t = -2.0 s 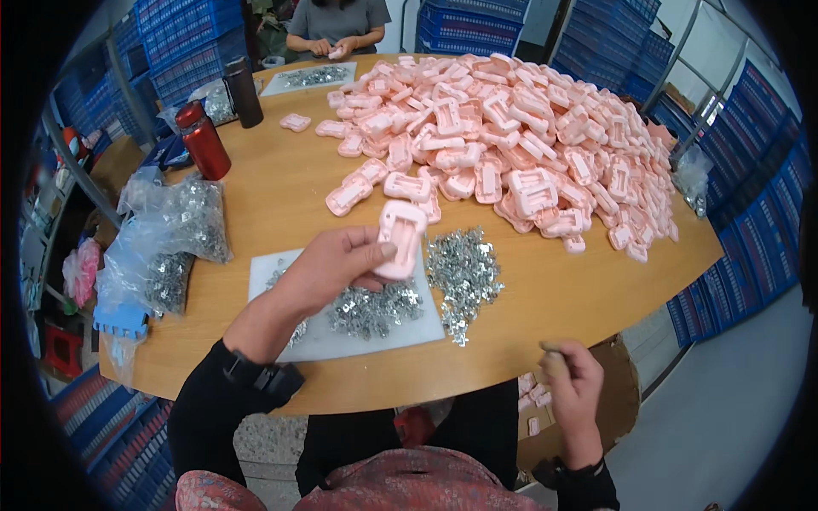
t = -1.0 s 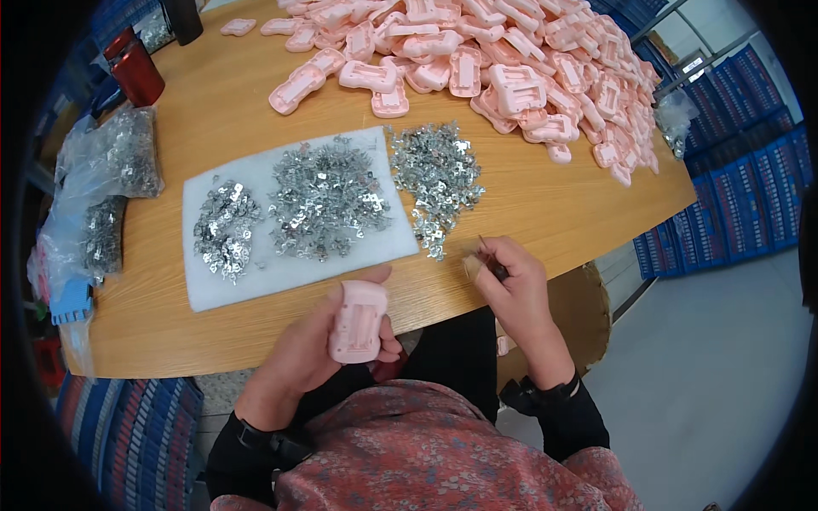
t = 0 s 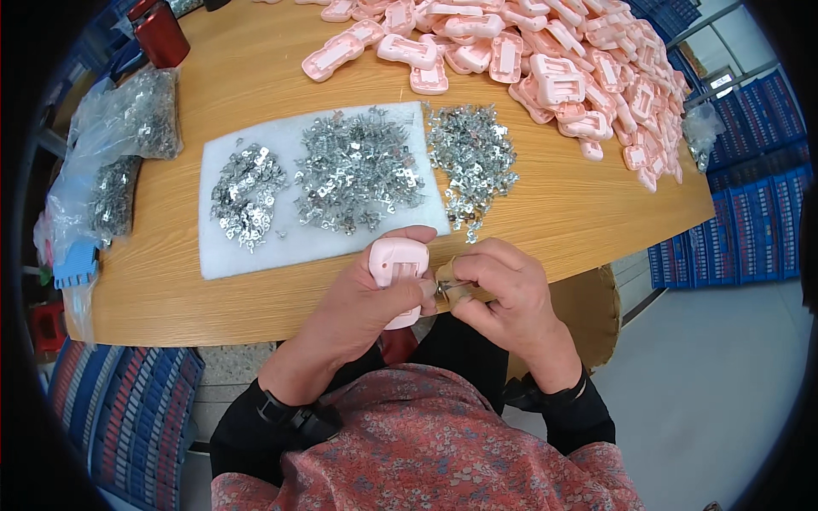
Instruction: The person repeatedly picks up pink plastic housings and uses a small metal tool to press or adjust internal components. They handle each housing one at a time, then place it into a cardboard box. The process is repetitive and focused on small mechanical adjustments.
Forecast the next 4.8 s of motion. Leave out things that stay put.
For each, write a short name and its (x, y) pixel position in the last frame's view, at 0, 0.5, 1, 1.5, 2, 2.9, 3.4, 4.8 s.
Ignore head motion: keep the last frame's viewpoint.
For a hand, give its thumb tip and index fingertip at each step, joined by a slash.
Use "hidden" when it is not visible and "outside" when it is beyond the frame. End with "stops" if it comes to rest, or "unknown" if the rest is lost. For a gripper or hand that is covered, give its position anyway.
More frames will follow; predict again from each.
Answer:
pink plastic housing: (397, 280) (382, 268) (389, 252) (433, 303) (408, 277) (411, 269) (412, 269) (355, 271)
small metal screwdriver tool: (458, 284) (463, 260) (456, 261) (508, 264) (496, 258) (450, 270) (436, 284) (430, 284)
small metal battery contact: (441, 291) (431, 255) (426, 287) (479, 301) (461, 256) hidden hidden hidden
left hand: (428, 283)/(427, 235) (386, 236)/(408, 215) (334, 224)/(375, 186) (412, 282)/(438, 273) (408, 282)/(427, 239) (413, 270)/(420, 231) (412, 274)/(419, 229) (347, 238)/(386, 232)
right hand: (461, 290)/(457, 269) (444, 269)/(445, 263) (437, 282)/(429, 281) (489, 299)/(482, 294) (475, 264)/(477, 260) (447, 277)/(442, 248) (448, 285)/(435, 256) (411, 287)/(400, 252)

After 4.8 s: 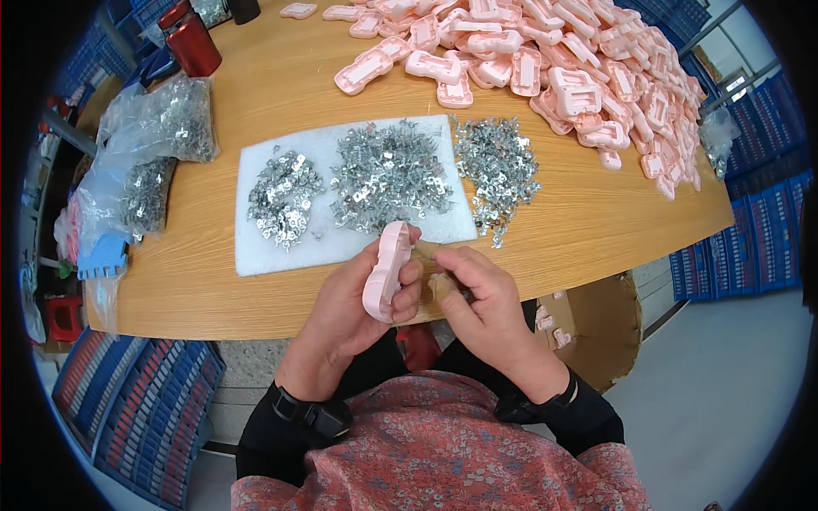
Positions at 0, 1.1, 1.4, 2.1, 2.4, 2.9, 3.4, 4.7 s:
pink plastic housing: (387, 271) (408, 346) (339, 328) (294, 297) (296, 292) (324, 267) (328, 261) (358, 279)
small metal screwdriver tool: (458, 284) (467, 322) (399, 230) (374, 219) (363, 226) (402, 214) (378, 262) (418, 253)
small metal battery contact: hidden hidden hidden hidden hidden (367, 226) (349, 247) (387, 260)
left hand: (381, 239)/(417, 234) (413, 311)/(439, 292) (329, 316)/(367, 272) (298, 286)/(312, 248) (301, 278)/(311, 241) (334, 254)/(337, 219) (344, 249)/(336, 207) (326, 233)/(390, 232)
right hand: (439, 286)/(431, 253) (437, 339)/(427, 304) (391, 239)/(381, 222) (372, 233)/(367, 214) (374, 232)/(364, 219) (381, 238)/(379, 223) (381, 268)/(369, 250) (402, 266)/(406, 253)

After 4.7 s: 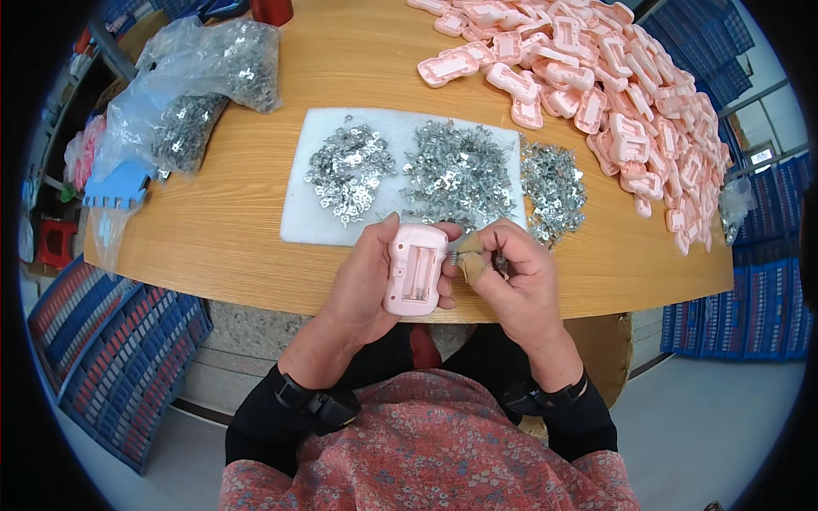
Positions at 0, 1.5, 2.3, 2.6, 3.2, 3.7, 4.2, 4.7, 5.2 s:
pink plastic housing: (417, 270) (426, 272) (427, 275) (429, 275) (434, 276) (441, 290) (406, 278) (406, 285) (459, 306)
small metal screwdriver tool: (486, 257) (481, 251) (464, 252) (462, 256) (505, 261) (498, 253) (488, 277) (533, 266) (523, 293)
left hand: (393, 217)/(457, 231) (399, 217)/(459, 230) (406, 221)/(459, 235) (410, 221)/(453, 239) (416, 221)/(462, 236) (433, 270)/(449, 243) (407, 249)/(448, 251) (408, 252)/(465, 261) (462, 292)/(465, 244)
right hand: (467, 265)/(473, 254) (463, 258)/(466, 251) (460, 266)/(459, 243) (454, 266)/(454, 247) (466, 265)/(463, 233) (459, 262)/(451, 257) (450, 265)/(450, 247) (492, 267)/(486, 252) (480, 309)/(469, 293)

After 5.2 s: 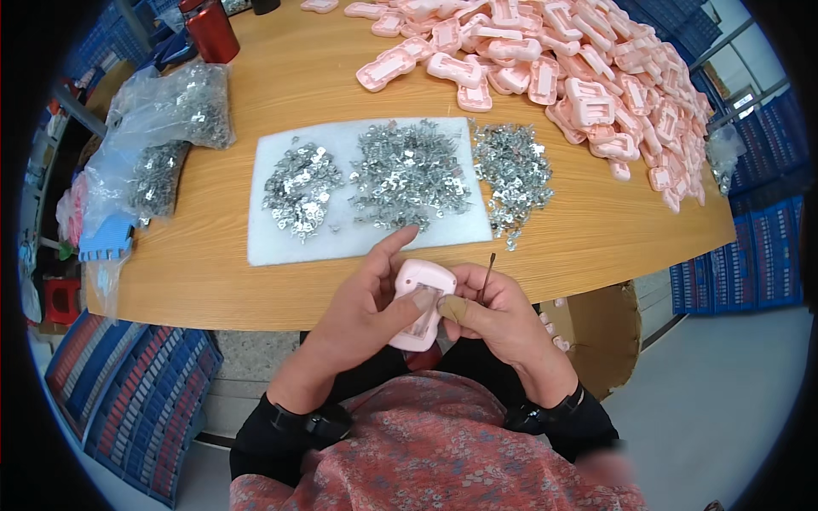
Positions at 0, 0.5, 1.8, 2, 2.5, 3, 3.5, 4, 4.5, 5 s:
pink plastic housing: (421, 304) (383, 286) (400, 287) (371, 294) (303, 305) (291, 287) (341, 293) (349, 291) (348, 298) (365, 307)
small metal screwdriver tool: (486, 282) (474, 218) (489, 265) (492, 222) (368, 225) (381, 228) (354, 261) (364, 306) (370, 309) (416, 253)
left hand: (418, 290)/(420, 241) (391, 272)/(400, 230) (370, 235)/(424, 242) (344, 247)/(398, 251) (272, 265)/(326, 255) (255, 250)/(307, 233) (303, 247)/(363, 246) (310, 248)/(366, 244) (313, 251)/(370, 256) (327, 258)/(388, 253)
right hand: (441, 305)/(430, 290) (479, 225)/(477, 211) (458, 261)/(461, 255) (474, 234)/(480, 232) (372, 231)/(367, 218) (361, 247)/(362, 235) (364, 275)/(358, 260) (380, 301)/(353, 275) (387, 301)/(351, 280) (382, 279)/(379, 275)

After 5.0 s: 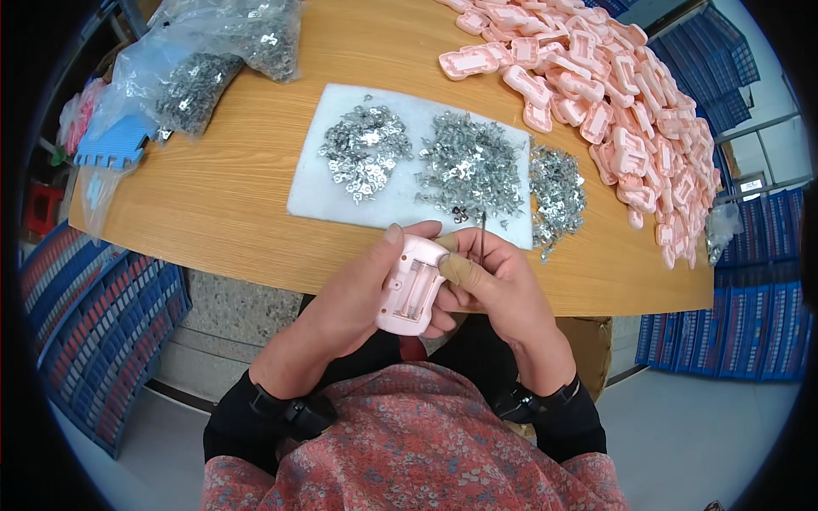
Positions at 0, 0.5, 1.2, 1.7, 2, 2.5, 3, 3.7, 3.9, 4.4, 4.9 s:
pink plastic housing: (413, 285) (428, 296) (397, 289) (406, 300) (416, 309) (441, 333) (527, 354) (547, 353) (552, 358) hidden hidden
pink plastic housing: (468, 61) (468, 61) (468, 61) (468, 61) (468, 61) (468, 61) (468, 61) (468, 61) (468, 61) (485, 93) (510, 147)
small metal screwdriver tool: (482, 243) (488, 243) (483, 249) (483, 260) (497, 267) (518, 298) (573, 333) (581, 371) (582, 376) (585, 357) (590, 319)
left hand: (388, 225)/(439, 236) (418, 273)/(434, 246) (404, 247)/(438, 260) (414, 264)/(448, 275) (428, 273)/(461, 289) (455, 293)/(483, 320) (524, 323)/(524, 333) (544, 348)/(535, 325) (563, 288)/(556, 271) (470, 78)/(467, 39) (503, 104)/(530, 129)
right hand: (445, 260)/(436, 255) (448, 262)/(444, 266) (443, 266)/(454, 259) (447, 282)/(448, 270) (466, 294)/(463, 283) (497, 314)/(479, 309) (556, 339)/(544, 340) (562, 364)/(555, 356) (573, 372)/(574, 366) (586, 352)/(585, 348) (578, 314)/(580, 305)

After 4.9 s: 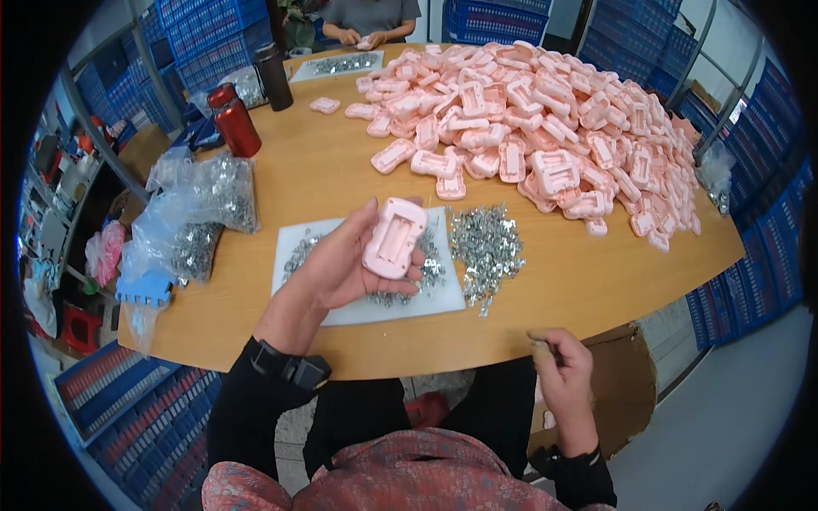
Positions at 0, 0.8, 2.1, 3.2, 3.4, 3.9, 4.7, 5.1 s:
pink plastic housing: (394, 238) (376, 337) (379, 317) (337, 326) (336, 327) (380, 334) (414, 330) (401, 337)
small metal screwdriver tool: (552, 350) (463, 277) (431, 301) (507, 310) (507, 314) (515, 325) (519, 318) (494, 322)
small metal battery contact: hidden hidden hidden hidden (489, 307) (488, 323) (490, 317) hidden
left hand: (377, 208)/(417, 212) (362, 316)/(394, 304) (400, 321)/(392, 284) (344, 320)/(351, 291) (344, 322)/(350, 292) (398, 337)/(401, 304) (428, 335)/(435, 307) (416, 342)/(423, 312)
right hand: (536, 349)/(537, 340) (462, 283)/(463, 273) (408, 313)/(407, 312) (499, 313)/(499, 300) (498, 315)/(505, 305) (494, 329)/(496, 320) (496, 321)/(505, 325) (468, 321)/(480, 326)

